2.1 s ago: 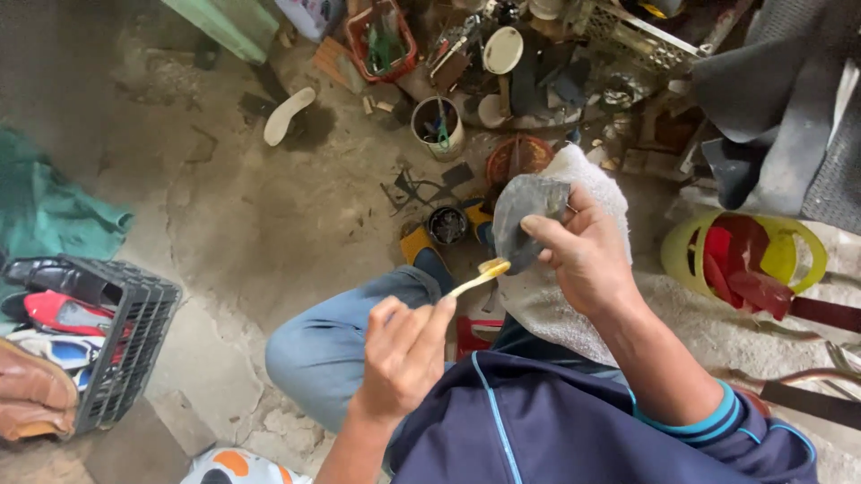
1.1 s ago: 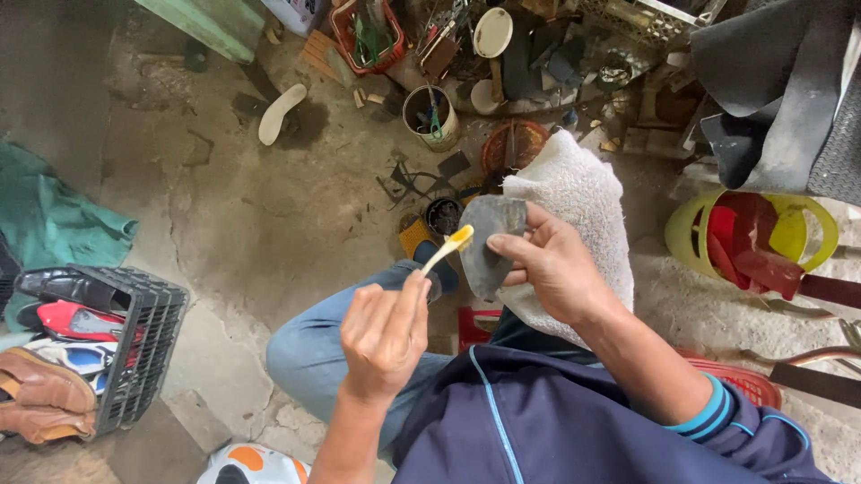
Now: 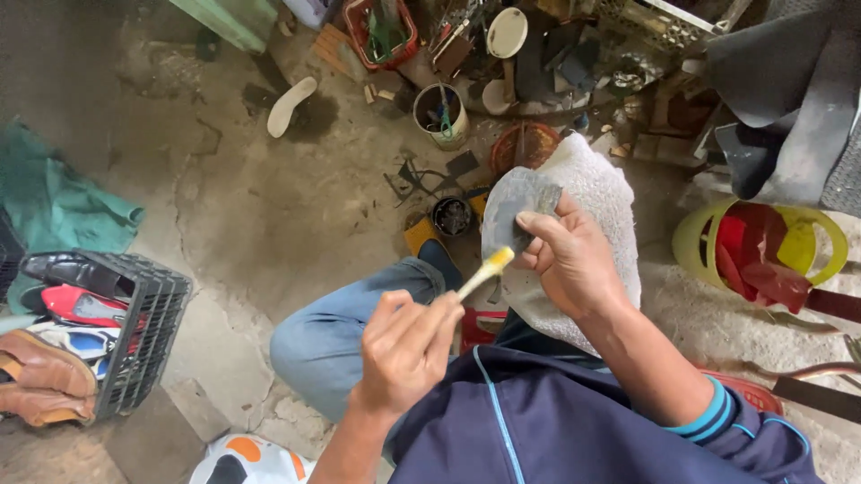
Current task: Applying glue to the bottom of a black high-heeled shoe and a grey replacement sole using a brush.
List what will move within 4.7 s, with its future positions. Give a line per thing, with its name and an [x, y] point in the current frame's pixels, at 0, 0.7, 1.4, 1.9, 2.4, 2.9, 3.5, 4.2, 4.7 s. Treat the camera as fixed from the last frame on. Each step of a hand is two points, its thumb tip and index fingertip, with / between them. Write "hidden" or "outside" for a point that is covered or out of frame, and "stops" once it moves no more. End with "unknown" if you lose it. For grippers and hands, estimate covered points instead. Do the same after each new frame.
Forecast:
yellow toothbrush used as a glue brush: [476, 280] [424, 238] [480, 311] [474, 284] [468, 262] [502, 275] [500, 285] [519, 283] [505, 310]
grey replacement sole: [515, 215] [488, 271] [522, 222] [502, 259] [516, 271] [528, 249] [520, 257] [534, 247] [527, 246]
left hand: [453, 305]/[451, 296] [408, 271]/[410, 262] [453, 330]/[458, 320] [452, 307]/[451, 296] [454, 286]/[445, 278] [490, 304]/[492, 291] [484, 301]/[483, 293] [507, 304]/[510, 296] [479, 323]/[487, 313]
right hand: [520, 216]/[529, 203] [485, 268]/[484, 256] [524, 220]/[525, 201] [566, 219]/[479, 224] [588, 229]/[494, 234] [615, 211]/[505, 209] [613, 218]/[494, 221] [617, 213]/[515, 214] [625, 207]/[504, 211]

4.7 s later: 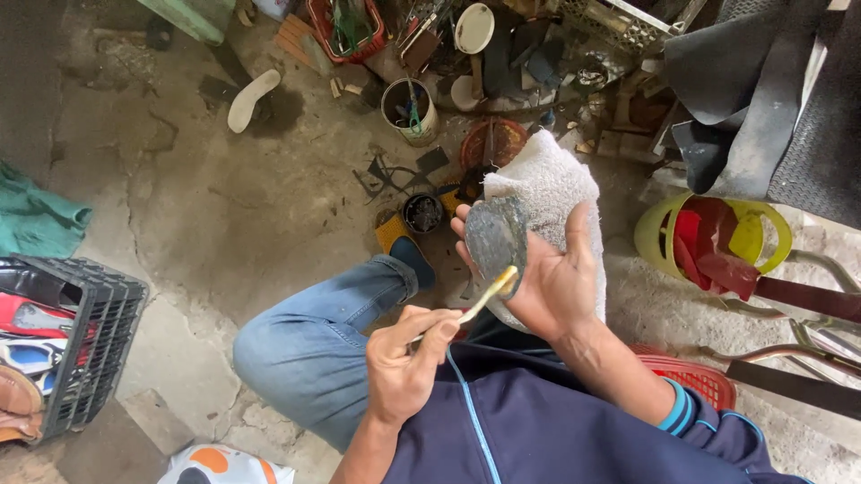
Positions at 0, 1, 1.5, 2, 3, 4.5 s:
yellow toothbrush used as a glue brush: [476, 308] [445, 242] [411, 236] [466, 251] [443, 288] [424, 281]
grey replacement sole: [496, 243] [482, 259] [481, 252] [477, 240] [502, 203] [473, 207]
left hand: [450, 322]/[458, 311] [437, 268]/[428, 260] [405, 267]/[396, 257] [450, 275]/[454, 264] [420, 316]/[425, 301] [388, 307]/[405, 297]
right hand: [590, 204]/[473, 208] [568, 212]/[450, 226] [570, 210]/[452, 229] [574, 197]/[457, 214] [614, 178]/[481, 171] [601, 180]/[472, 174]

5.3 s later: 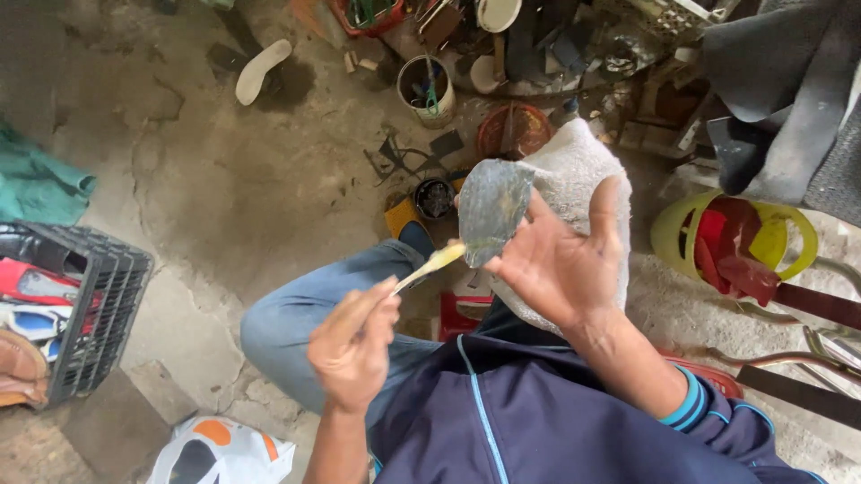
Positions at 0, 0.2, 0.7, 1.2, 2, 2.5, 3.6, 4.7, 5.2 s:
yellow toothbrush used as a glue brush: [418, 273] [451, 257] [445, 277] [453, 259] [448, 268] [458, 270] [294, 291] [408, 208] [424, 221]
grey replacement sole: [492, 210] [485, 213] [496, 200] [480, 212] [502, 196] [498, 196] [473, 32] hidden hidden
left hand: [391, 301]/[392, 283] [425, 285]/[429, 268] [419, 300]/[424, 288] [426, 283]/[431, 271] [426, 295]/[425, 282] [431, 293]/[440, 280] [264, 324]/[259, 294] [399, 206]/[395, 204] [414, 221]/[394, 221]
right hand: [617, 180]/[496, 171] [602, 184]/[485, 175] [622, 177]/[508, 160] [600, 182]/[498, 189] [628, 175]/[522, 181] [631, 173]/[512, 173] outside [548, 250]/[597, 188] [560, 249]/[603, 192]

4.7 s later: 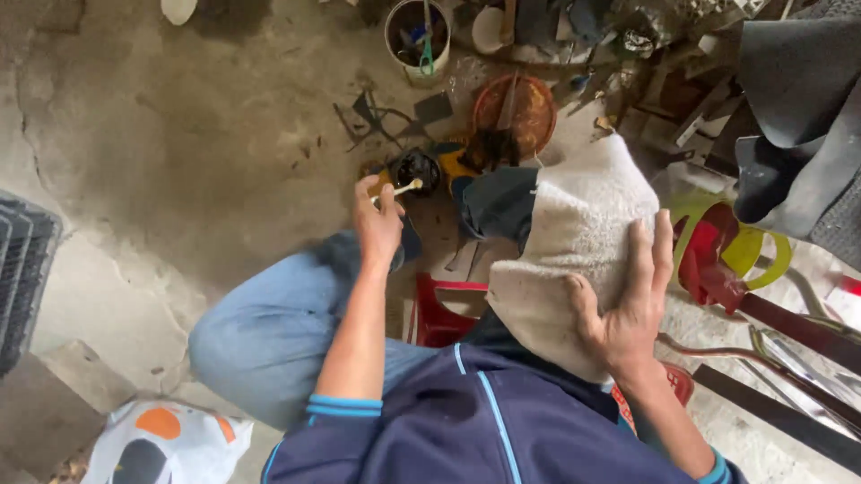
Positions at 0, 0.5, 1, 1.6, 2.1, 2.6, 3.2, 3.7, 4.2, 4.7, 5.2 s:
black high-heeled ankle boot: outside outside outside outside hidden hidden [386, 363] [581, 267] [637, 150] [548, 14] [520, 19]
left hand: [384, 189]/[378, 184] [394, 197]/[369, 193] [558, 229]/[535, 209] [511, 310]/[505, 289] [419, 269]/[413, 250] [521, 318]/[545, 293] [424, 318]/[369, 246] [497, 349]/[459, 267] [415, 241]/[407, 220] [408, 197]/[404, 206] [401, 200]/[404, 200]
right hand: [568, 279]/[637, 223] [584, 283]/[642, 228] [635, 266]/[642, 220] [650, 262]/[655, 223] unknown

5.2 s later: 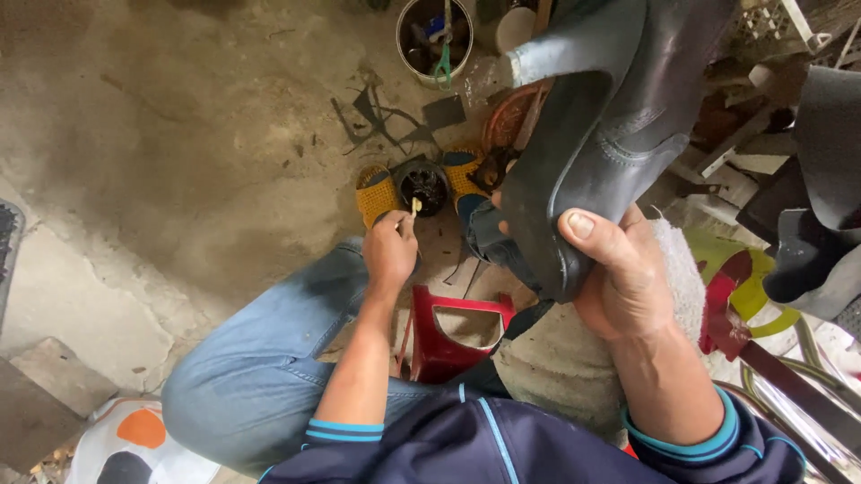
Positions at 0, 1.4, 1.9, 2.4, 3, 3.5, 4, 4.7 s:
yellow toothbrush used as a glue brush: [413, 211] [430, 207] [402, 215] outside outside outside outside outside
black high-heeled ankle boot: [601, 141] [585, 113] [565, 171] outside outside outside outside outside
left hand: [406, 218]/[409, 217] [421, 216]/[421, 216] [379, 233]/[385, 238] outside outside outside outside outside
right hand: [567, 220]/[537, 168] [543, 208]/[533, 178] [524, 205]/[529, 179] [556, 360]/[452, 343] outside/[496, 480] outside/[548, 440] outside/[526, 479] outside/[527, 483]

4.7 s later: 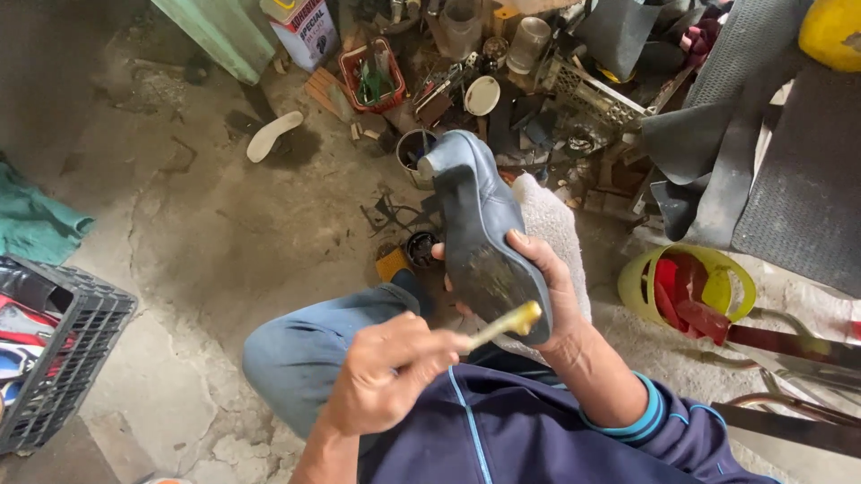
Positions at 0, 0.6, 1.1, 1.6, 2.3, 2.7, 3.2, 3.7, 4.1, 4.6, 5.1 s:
yellow toothbrush used as a glue brush: [491, 331] [505, 322] [502, 302] [500, 282] [519, 280] [536, 296] [512, 273] [515, 287] [516, 295] [485, 255] [505, 285]
black high-heeled ankle boot: [484, 235] [489, 235] [491, 234] [504, 226] [520, 213] [530, 208] [532, 207] [541, 206] [531, 216] stops
left hand: [445, 350]/[459, 332] [463, 335]/[479, 319] [472, 330]/[487, 313] [475, 314]/[489, 294] [500, 317]/[514, 294] [507, 320]/[522, 302] [489, 310]/[502, 289] [490, 326]/[504, 308] [485, 327]/[499, 303] [465, 310]/[478, 285] [482, 327]/[495, 300]
right hand: [511, 237]/[450, 237] [508, 222]/[455, 235] [512, 213]/[459, 223] [526, 208]/[476, 214] [547, 191]/[498, 193] [560, 191]/[500, 196] [560, 191]/[500, 195] [570, 192]/[509, 195] [563, 199]/[506, 199] [556, 196]/[505, 201] [560, 197]/[499, 208]

